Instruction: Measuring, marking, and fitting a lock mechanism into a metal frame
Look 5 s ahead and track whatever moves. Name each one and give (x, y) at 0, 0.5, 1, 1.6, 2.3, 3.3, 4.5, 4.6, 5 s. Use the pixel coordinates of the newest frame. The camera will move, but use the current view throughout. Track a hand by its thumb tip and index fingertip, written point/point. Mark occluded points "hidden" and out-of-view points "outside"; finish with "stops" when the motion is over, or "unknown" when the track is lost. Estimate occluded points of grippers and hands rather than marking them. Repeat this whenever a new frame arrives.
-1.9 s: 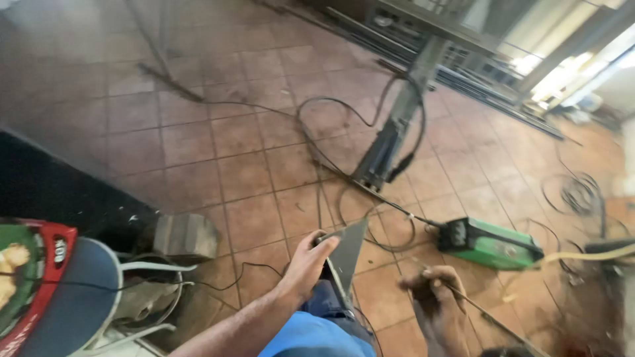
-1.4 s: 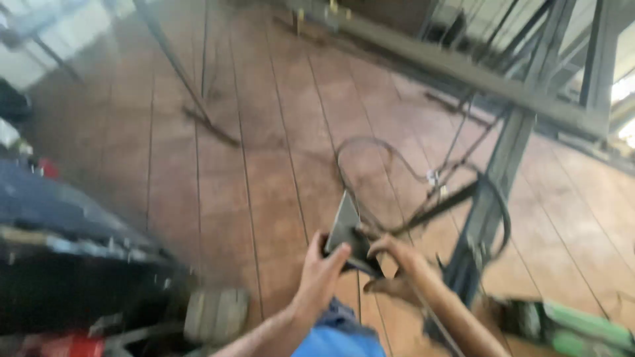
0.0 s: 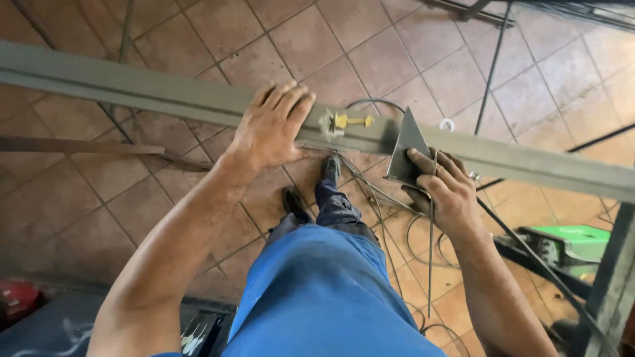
triangular metal try square: (408, 154) (424, 131) (417, 139) (424, 132) stops
thin metal scriber rod: (432, 233) (447, 197) (432, 210) (359, 188) (359, 188) (362, 163) (376, 160) (368, 164) (345, 178)
left hand: (310, 157)/(313, 97) (311, 149)/(309, 94) (306, 153)/(299, 97) (313, 146)/(300, 94) (268, 142)/(256, 84) (293, 127)/(286, 79) (295, 145)/(284, 87) (295, 142)/(283, 86) (286, 132)/(277, 84)
right hand: (405, 184)/(416, 182) (420, 159)/(432, 158) (413, 167)/(429, 163) (330, 150)/(357, 129) (338, 149)/(358, 128) (337, 141)/(358, 126) (341, 125)/(353, 100) (327, 142)/(330, 97) (320, 129)/(328, 112)

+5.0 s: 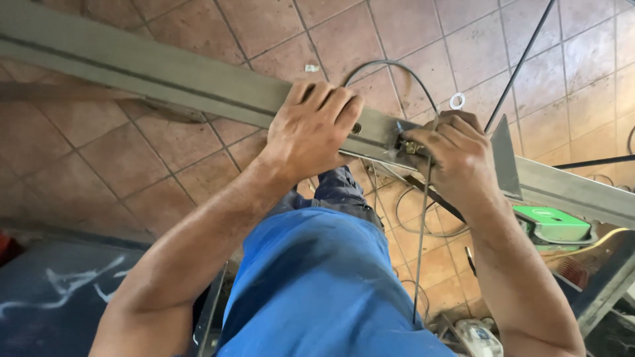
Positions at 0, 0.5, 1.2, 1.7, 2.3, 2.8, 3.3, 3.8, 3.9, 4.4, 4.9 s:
triangular metal try square: (505, 164) (505, 164) (505, 164) (505, 164) (505, 164) (505, 164) (505, 164) (499, 163) (498, 163) (466, 150) (458, 148)
thin metal scriber rod: (424, 218) (432, 220) (422, 213) (461, 205) (510, 196) (523, 222) (510, 203) (530, 226) (508, 241) (464, 235) (456, 232)
left hand: (353, 148)/(362, 98) (346, 126)/(357, 95) (351, 131)/(355, 98) (350, 144)/(356, 96) (354, 136)/(358, 94) (354, 153)/(360, 94) (393, 159)/(371, 94) (370, 155)/(365, 100) (372, 156)/(363, 100) (382, 159)/(365, 103) (376, 159)/(366, 104)
right hand: (399, 154)/(410, 134) (410, 156)/(418, 137) (404, 152)/(404, 132) (494, 136)/(478, 119) (480, 179)/(477, 163) (461, 179)/(459, 172) (485, 186)/(481, 179) (493, 195)/(514, 185) (485, 189)/(501, 185) (444, 177)/(459, 177) (436, 178)/(452, 179)

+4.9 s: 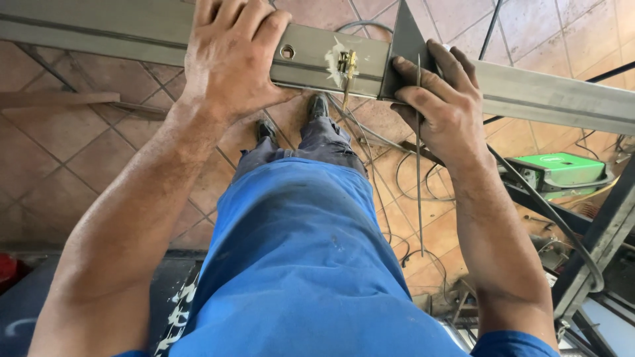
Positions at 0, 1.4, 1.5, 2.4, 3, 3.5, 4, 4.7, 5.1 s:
triangular metal try square: (405, 58) (406, 59) (404, 61) (401, 45) (398, 61) stops
thin metal scriber rod: (418, 157) (406, 155) (408, 161) (438, 248) (403, 38) (327, 24) (328, 91) (367, 51) (393, 25)
left hand: (316, 88)/(283, 18) (323, 105)/outside (326, 128)/(310, 121) (457, 161)/(463, 163) (421, 80)/(408, 79) (392, 43)/(390, 43) (397, 70)/(382, 73) (382, 95)/(368, 84) (397, 65)/(378, 62)
right hand: (387, 100)/(403, 95) (393, 101)/(414, 96) (392, 107)/(411, 94) (390, 106)/(400, 84) stops

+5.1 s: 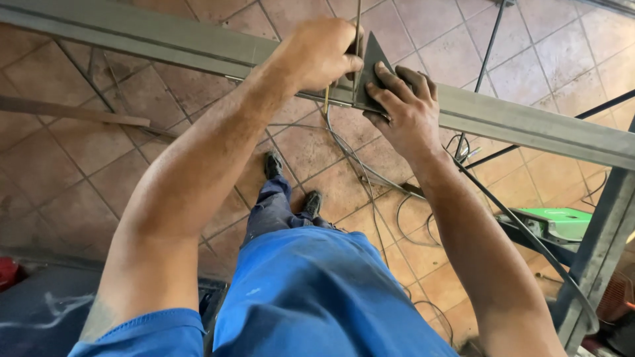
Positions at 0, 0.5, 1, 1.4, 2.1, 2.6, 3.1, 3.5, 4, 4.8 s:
thin metal scriber rod: (358, 35) (379, 6) (363, 35) (367, 30) (368, 18) (367, 17) (352, 85) (342, 131) (296, 98) (311, 106)
left hand: (363, 66)/(348, 63) (383, 28)/(377, 19) (369, 61)/(364, 58) (373, 54)/(366, 54) (378, 53)/(366, 50) (376, 42)/(369, 45) (281, 17)/(296, 29) (279, 115)/(281, 46) (283, 64)/(296, 39) (280, 66)/(296, 41)

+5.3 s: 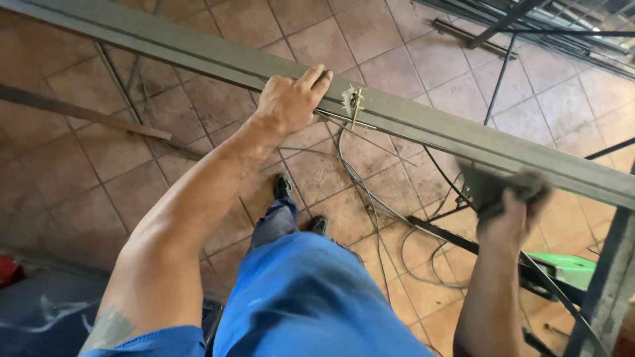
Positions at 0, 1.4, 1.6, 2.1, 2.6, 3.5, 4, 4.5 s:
triangular metal try square: (488, 188) (324, 151) (323, 154) (319, 140) (327, 147) (196, 34) (176, 2) outside
thin metal scriber rod: (352, 133) (340, 124) (328, 123) (301, 119) (318, 118) outside outside (113, 15)
left hand: (315, 108)/(331, 71) (310, 108)/(324, 67) (310, 118)/(321, 70) (285, 146)/(293, 130) (315, 133)/(320, 136) (156, 23)/(153, 19) (139, 1)/(138, 25) (126, 9)/(132, 9)
right hand: (506, 195)/(542, 176) (330, 124)/(330, 135) (333, 126)/(331, 135) (319, 116)/(318, 120) (317, 117)/(325, 112) (332, 126)/(341, 94) (328, 120)/(331, 91) (329, 122)/(334, 93)

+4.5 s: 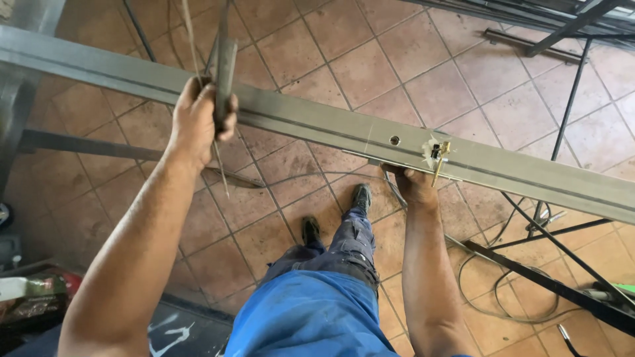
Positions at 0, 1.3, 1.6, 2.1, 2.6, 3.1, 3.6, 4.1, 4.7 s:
triangular metal try square: (224, 69) (311, 122) (319, 122) (317, 116) (323, 116) (335, 118) (338, 118) (336, 120) (334, 122)
thin metal scriber rod: (203, 94) (299, 148) (301, 147) (273, 133) (298, 152) (309, 154) (308, 153) (297, 152) (302, 156)
left hand: (215, 88)/(219, 85) (285, 136)/(283, 137) (292, 136)/(286, 133) (281, 124)/(281, 127) (296, 138)/(307, 122) (308, 136)/(320, 123) (312, 135)/(321, 122) (310, 138)/(320, 125) (314, 142)/(317, 127)
right hand: (404, 171)/(407, 137) (407, 171)/(408, 141) (410, 174)/(410, 144) (409, 174)/(410, 141) (410, 170)/(411, 135) (411, 168)/(411, 137) (410, 166)/(406, 131) (412, 172)/(414, 138) (360, 194)/(358, 181)

